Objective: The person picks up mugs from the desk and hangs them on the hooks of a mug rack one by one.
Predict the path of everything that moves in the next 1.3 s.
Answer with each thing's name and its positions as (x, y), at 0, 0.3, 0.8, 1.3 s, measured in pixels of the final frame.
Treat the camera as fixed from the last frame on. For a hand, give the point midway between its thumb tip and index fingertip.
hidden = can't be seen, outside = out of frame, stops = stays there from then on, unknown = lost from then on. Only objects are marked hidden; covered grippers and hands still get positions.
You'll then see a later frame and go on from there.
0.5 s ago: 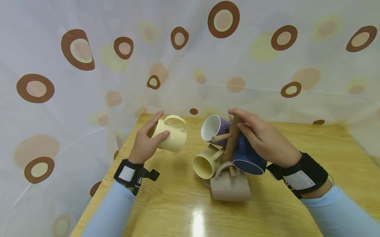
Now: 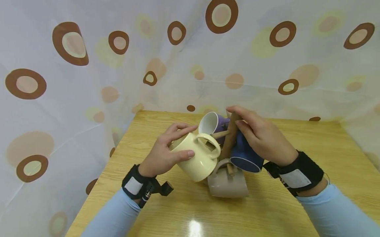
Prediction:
cream yellow mug: (197, 157) (202, 156) (210, 154) (212, 152)
left hand: (199, 139) (205, 138) (211, 138) (212, 137)

